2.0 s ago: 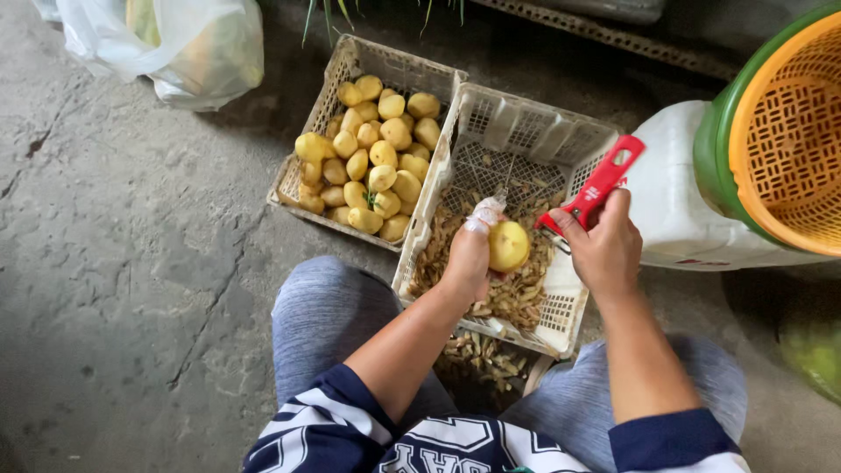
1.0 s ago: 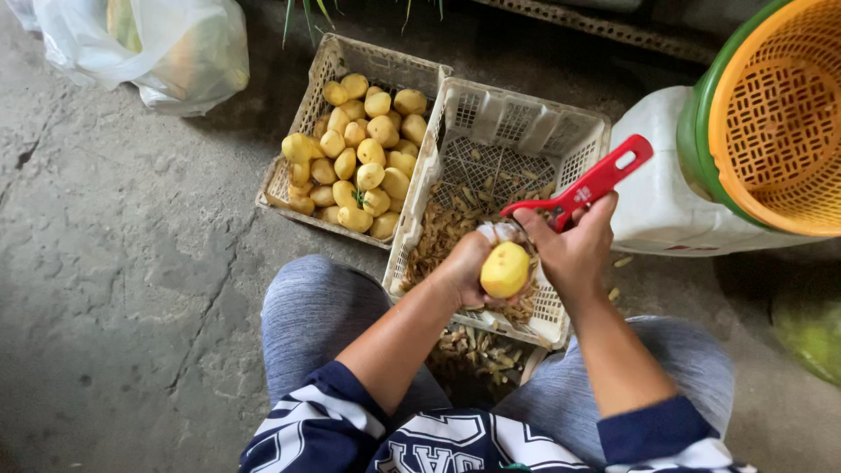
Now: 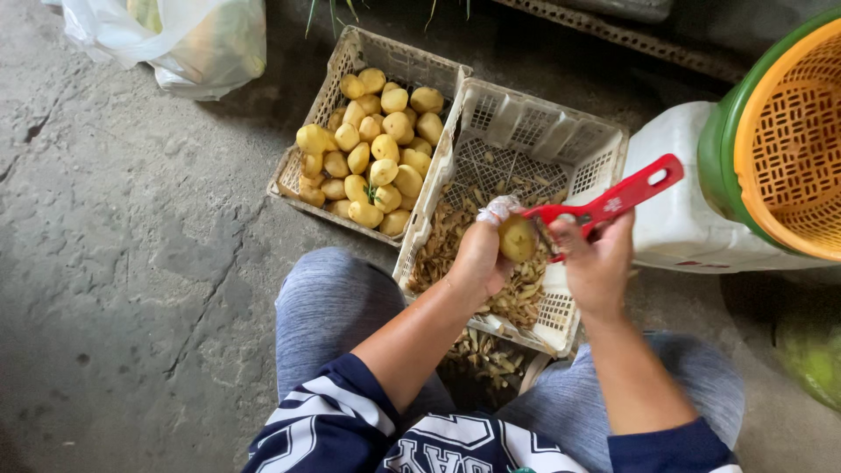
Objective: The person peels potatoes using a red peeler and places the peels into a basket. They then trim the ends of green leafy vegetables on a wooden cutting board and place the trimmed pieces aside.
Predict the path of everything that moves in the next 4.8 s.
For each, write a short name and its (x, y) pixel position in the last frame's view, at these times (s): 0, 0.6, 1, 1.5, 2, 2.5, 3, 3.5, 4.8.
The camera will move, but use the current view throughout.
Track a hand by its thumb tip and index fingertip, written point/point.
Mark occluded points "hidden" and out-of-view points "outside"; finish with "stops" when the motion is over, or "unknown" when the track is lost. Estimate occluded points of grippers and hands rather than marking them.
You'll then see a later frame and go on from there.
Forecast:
red peeler: (611, 202) (648, 197) (617, 196) (599, 211) (607, 192) (601, 209) (588, 228) (595, 224) (603, 211)
yellow potato: (518, 239) (515, 237) (517, 237) (519, 249) (541, 263) (519, 243) (515, 227) (518, 244) (527, 248)
left hand: (499, 203)/(520, 207) (500, 210)/(505, 203) (500, 201)/(509, 208) (500, 220)/(505, 207) (517, 234)/(517, 213) (503, 208)/(521, 219) (499, 201)/(517, 218) (506, 212)/(525, 225) (548, 271)/(533, 235)
right hand: (567, 227)/(601, 189) (583, 196)/(648, 186) (568, 230)/(600, 194) (533, 231)/(587, 210) (548, 202)/(601, 200) (538, 230)/(591, 194) (510, 252)/(575, 219) (527, 249)/(595, 217) (545, 230)/(592, 206)

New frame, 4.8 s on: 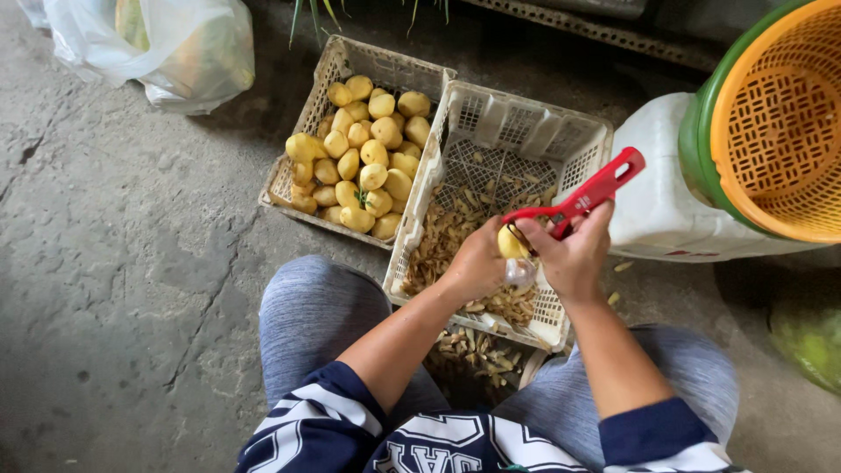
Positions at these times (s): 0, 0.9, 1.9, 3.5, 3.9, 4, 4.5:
red peeler: (582, 200) (589, 201) (582, 202) (593, 175) (550, 188) (551, 187) (509, 219)
yellow potato: (513, 242) (509, 241) (505, 239) (419, 174) hidden hidden hidden
left hand: (534, 264)/(518, 228) (533, 267)/(512, 221) (525, 267)/(510, 216) (418, 183)/(404, 172) (403, 185)/(381, 156) (419, 198)/(404, 167) (523, 221)/(520, 205)
right hand: (525, 223)/(572, 196) (531, 231)/(583, 206) (525, 236)/(576, 201) (575, 181)/(594, 184) (549, 194)/(567, 195) (541, 198)/(555, 197) (525, 248)/(527, 229)

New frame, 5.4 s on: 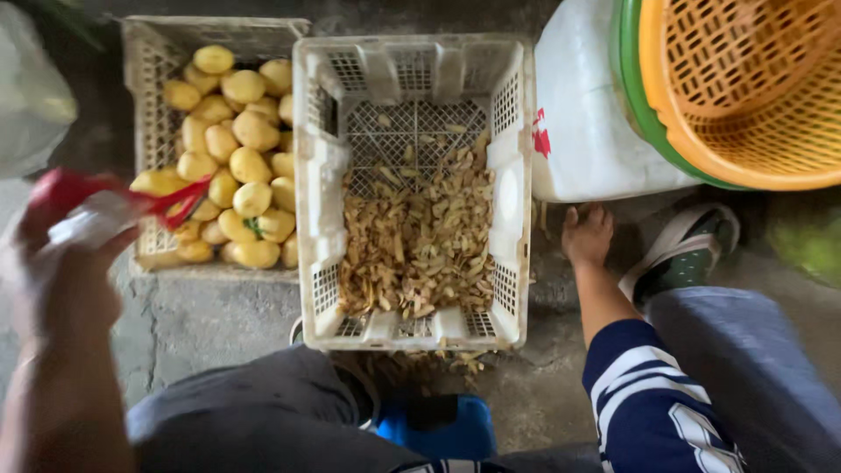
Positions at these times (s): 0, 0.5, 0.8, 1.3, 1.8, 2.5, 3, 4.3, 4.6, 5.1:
red peeler: (118, 200) (148, 203) (181, 215) (460, 303) (460, 322) (415, 389) (348, 375) (364, 344) (371, 348) (379, 340)
white plastic crate of peels: (414, 194) (414, 194) (414, 194) (414, 194) (414, 194) (416, 248) (375, 197) stops
bunch of loose potato peels: (440, 363) (440, 363) (440, 363) (440, 363) (440, 363) (440, 363) (440, 363) (489, 301) (481, 291) (470, 296)
left hand: (119, 227)/(115, 204) (120, 244)/(126, 230) (168, 229)/(165, 226) (455, 313)/(455, 293) (454, 344)/(450, 312) (414, 400)/(419, 365) (354, 411)/(352, 379) (357, 384)/(368, 356) (363, 384)/(377, 355) (374, 377)/(384, 352)
right hand: (568, 207)/(599, 198) (528, 282)/(532, 271) (520, 287)/(543, 249) (510, 301)/(516, 281) (516, 286)/(517, 284) (443, 335)/(429, 296) (510, 278)/(523, 274) (489, 379)/(475, 368) (484, 332)/(480, 321) (472, 337)/(464, 303)

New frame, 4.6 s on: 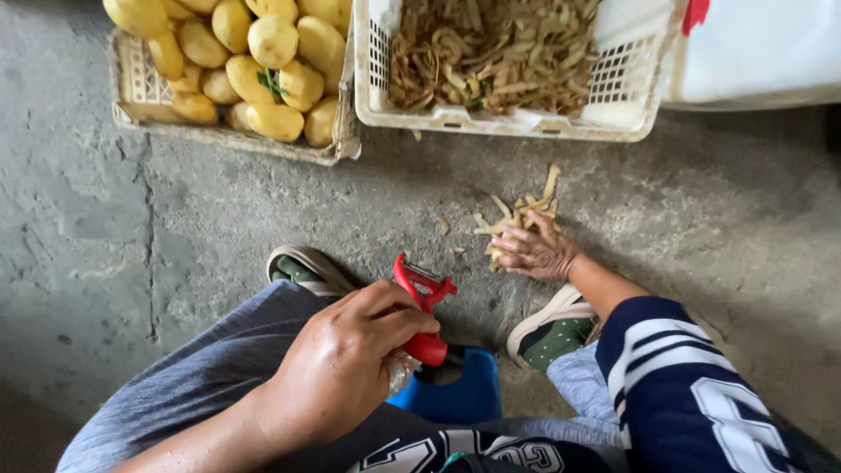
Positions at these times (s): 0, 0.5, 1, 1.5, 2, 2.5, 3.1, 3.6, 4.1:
red peeler: (422, 310) (435, 318) (406, 350) (265, 374) (268, 305) (385, 379) (400, 393) (386, 399) (357, 395)
bunch of loose potato peels: (523, 223) (515, 230) (498, 255) (439, 386) (528, 243) (530, 252) (533, 261) (522, 264) hidden
left hand: (407, 356)/(433, 324) (424, 350)/(445, 321) (411, 335)/(428, 304) (341, 347)/(330, 315) (334, 339)/(332, 298) (397, 368)/(415, 339) (411, 378)/(424, 350) (402, 376)/(417, 349) (392, 374)/(395, 345)
right hand: (505, 265)/(502, 252) (492, 269)/(490, 232) (485, 235)/(482, 224) (499, 32)/outside (476, 241)/(474, 225) (501, 252)/(507, 225) (510, 262)/(529, 237) (530, 243)/(527, 239) (496, 164)/(497, 158)

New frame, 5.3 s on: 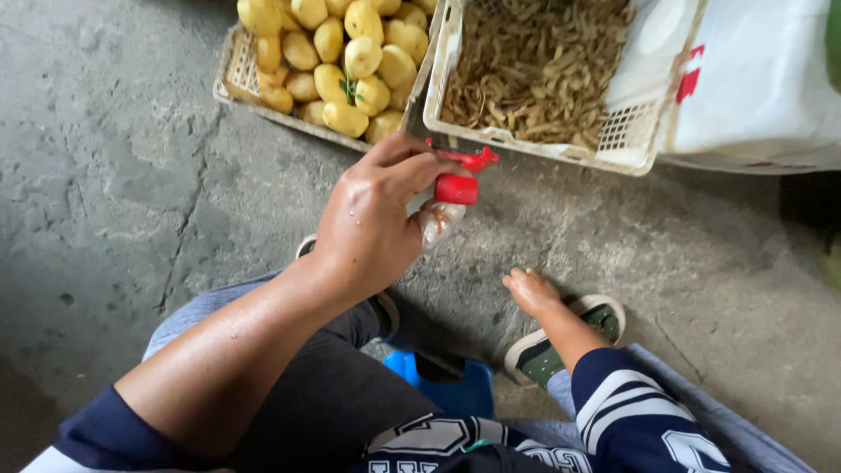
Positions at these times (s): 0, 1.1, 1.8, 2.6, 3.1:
red peeler: (459, 173) (201, 111) outside outside outside
white plastic crate of peels: (559, 59) outside (583, 21) (772, 1) (772, 1)
white jerrycan: (756, 85) (756, 85) (756, 85) (756, 85) outside
left hand: (452, 210)/(450, 169) (305, 94)/(280, 69) outside (539, 72)/(564, 31) (611, 77)/(606, 59)
right hand: (513, 284)/(504, 281) (535, 151)/(519, 133) (504, 177)/(506, 153) (792, 283)/(789, 276) (805, 200)/(819, 193)

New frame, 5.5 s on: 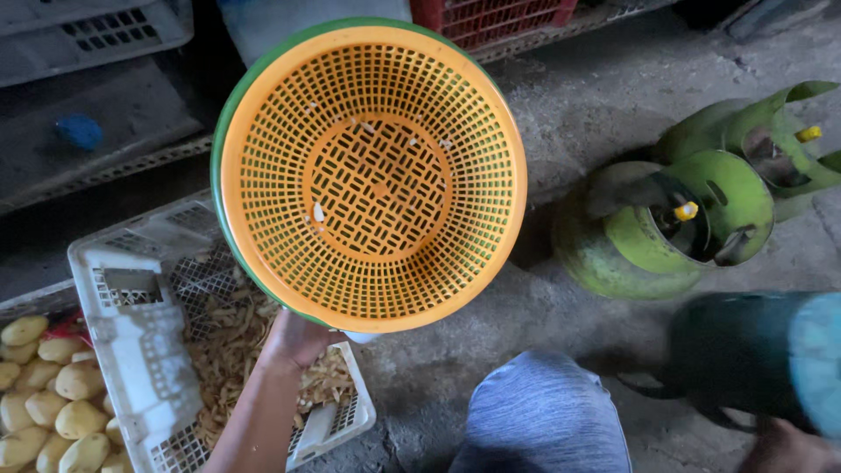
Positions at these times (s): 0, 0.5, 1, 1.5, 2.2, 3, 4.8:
white plastic crate of peels: (217, 348) (217, 348) (217, 348) (217, 348) (217, 348) (217, 348) (188, 363)
white jerrycan: (361, 334) (352, 342) hidden hidden (422, 236) (420, 235) (450, 193)
orange colander: (374, 180) (357, 184) (356, 197) (391, 190) (466, 76) (467, 93) (552, 105)
green plastic basin: (221, 177) (202, 182) (195, 201) (225, 192) (317, 93) (326, 129) (503, 126)
left hand: (305, 282)/(342, 281) (299, 292)/(329, 289) (310, 307)/(337, 300) (341, 302)/(352, 295) (348, 142)/(348, 133) (370, 152)/(332, 136) (380, 366)/(369, 313)

